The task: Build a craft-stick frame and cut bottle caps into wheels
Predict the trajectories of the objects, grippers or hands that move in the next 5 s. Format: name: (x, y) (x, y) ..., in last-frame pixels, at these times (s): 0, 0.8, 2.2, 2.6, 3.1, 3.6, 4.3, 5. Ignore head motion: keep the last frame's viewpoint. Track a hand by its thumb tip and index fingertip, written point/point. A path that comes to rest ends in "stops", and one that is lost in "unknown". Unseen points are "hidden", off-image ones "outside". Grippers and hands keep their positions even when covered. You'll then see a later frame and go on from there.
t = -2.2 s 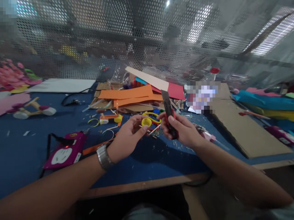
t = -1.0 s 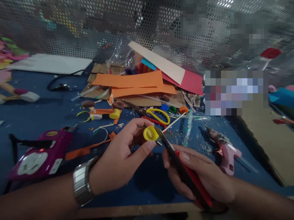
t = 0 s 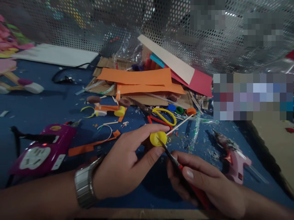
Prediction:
yellow bottle cap: (158, 139) (154, 152) (148, 142) (144, 133) (144, 141) (141, 153) (173, 169) (143, 151)
red and black utility knife: (185, 176) (182, 186) (183, 181) (192, 161) (187, 151) (186, 158) (194, 162) outside
left hand: (163, 147)/(168, 132) (174, 172)/(164, 155) (172, 162)/(159, 142) (158, 139)/(155, 131) (153, 144)/(154, 140) (149, 153)/(148, 151) (194, 189)/(186, 173) (156, 164)/(155, 151)
right hand: (179, 167)/(169, 178) (173, 189)/(171, 188) (178, 183)/(174, 182) (180, 168)/(180, 161) (174, 157)/(172, 155) (189, 158)/(169, 166) (196, 138)/(180, 141) outside/(166, 215)

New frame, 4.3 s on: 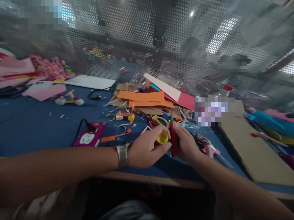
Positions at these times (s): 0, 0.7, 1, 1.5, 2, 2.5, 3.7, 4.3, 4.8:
yellow bottle cap: (162, 138) (148, 134) (147, 134) (150, 140) (152, 144) (153, 145) (152, 146) (155, 149) (151, 142)
red and black utility knife: (173, 137) (168, 167) (169, 163) (168, 162) (168, 166) (169, 165) (169, 167) (169, 167) (169, 163)
left hand: (171, 145)/(168, 140) (155, 139)/(154, 134) (153, 144)/(154, 134) (162, 149)/(157, 142) (164, 152)/(158, 146) (165, 152)/(159, 147) (166, 158)/(158, 149) (165, 161)/(160, 152) (166, 153)/(158, 144)
right hand: (171, 123)/(167, 130) (164, 159)/(160, 169) (164, 153)/(164, 170) (162, 156)/(163, 172) (162, 162)/(164, 174) (163, 161)/(164, 174) (163, 164)/(166, 178) (163, 165)/(166, 179) (162, 159)/(165, 174)

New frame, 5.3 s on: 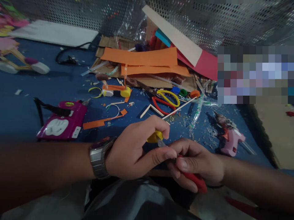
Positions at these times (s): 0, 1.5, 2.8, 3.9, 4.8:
yellow bottle cap: (155, 137) (155, 140) (160, 146) (156, 131) (155, 123)
red and black utility knife: (183, 167) (183, 168) (183, 170) (186, 163) (195, 158)
left hand: (180, 156)/(168, 142) (179, 160)/(166, 144) (180, 168)/(172, 153) (168, 150)/(167, 132) (163, 119)/(164, 132)
right hand: (174, 163)/(175, 178) (175, 165)/(176, 179) (175, 169)/(176, 180) (182, 151)/(172, 162) (180, 131)/(178, 153)

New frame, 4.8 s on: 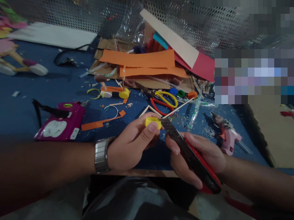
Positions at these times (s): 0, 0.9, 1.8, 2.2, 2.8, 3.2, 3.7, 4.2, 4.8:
yellow bottle cap: (153, 123) (154, 125) (158, 131) (162, 130) (154, 121) (158, 128) (154, 124) (156, 127) (153, 121)
red and black utility knife: (192, 157) (193, 168) (189, 169) (188, 159) (187, 159) (187, 160) (185, 159) stops
left hand: (161, 120)/(162, 132) (165, 127)/(166, 129) (168, 136)/(168, 131) (169, 136)/(172, 127) (156, 124)/(163, 126) (164, 132)/(170, 132) (157, 125)/(165, 125) (160, 128)/(166, 127) (155, 122)/(164, 122)
right hand: (178, 131)/(175, 153) (173, 138)/(176, 161) (173, 138)/(173, 160) (173, 129)/(176, 156) (172, 129)/(175, 155) (170, 131)/(174, 156) stops

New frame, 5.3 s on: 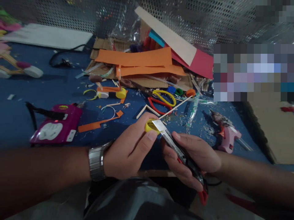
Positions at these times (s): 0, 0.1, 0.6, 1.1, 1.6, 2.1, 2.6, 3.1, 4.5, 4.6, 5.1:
yellow bottle cap: (153, 126) (151, 124) (151, 123) (152, 123) (153, 127) (150, 120) (153, 127) (151, 122) (151, 121) (156, 128) (161, 134)
red and black utility knife: (183, 158) (183, 158) (183, 157) (183, 157) (182, 159) (182, 156) (182, 158) (182, 155) (184, 142) (185, 138) (182, 137)
left hand: (156, 128)/(164, 128) (153, 124)/(162, 123) (154, 124)/(161, 125) (155, 124)/(162, 125) (156, 126)/(163, 125) (154, 123)/(163, 124) (156, 127)/(163, 126) (154, 123)/(162, 127) (158, 121)/(157, 129) (167, 131)/(159, 135) (175, 145)/(161, 144)
right hand: (166, 131)/(171, 158) (166, 131)/(171, 157) (166, 130)/(171, 156) (165, 130)/(170, 156) (166, 130)/(170, 157) (166, 130)/(170, 154) (166, 131)/(169, 156) (166, 129)/(170, 154) (181, 134)/(177, 145) (175, 141)/(175, 139) (164, 142)/(169, 141)

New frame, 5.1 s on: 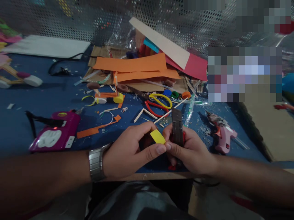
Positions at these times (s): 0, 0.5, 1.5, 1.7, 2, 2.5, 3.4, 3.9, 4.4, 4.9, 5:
yellow bottle cap: (158, 137) (157, 134) (158, 134) (159, 133) (162, 137) (167, 139) (154, 126) (145, 114) (143, 115) stops
red and black utility knife: (177, 139) (178, 136) (176, 136) (178, 135) (179, 135) (181, 132) (181, 134) (169, 142) (168, 137) stops
left hand: (171, 147)/(159, 146) (165, 141)/(161, 139) (163, 136)/(164, 133) (164, 138)/(162, 127) (166, 147)/(160, 131) (176, 149)/(167, 147) (157, 123)/(158, 131) (145, 113)/(150, 123) (147, 113)/(147, 122) stops
right hand: (160, 145)/(166, 143) (160, 140)/(166, 138) (159, 140)/(166, 136) (166, 134)/(165, 130) (164, 136)/(165, 130) (160, 139)/(166, 134) (184, 130)/(161, 119) (169, 148)/(156, 123) (167, 140)/(155, 120) stops

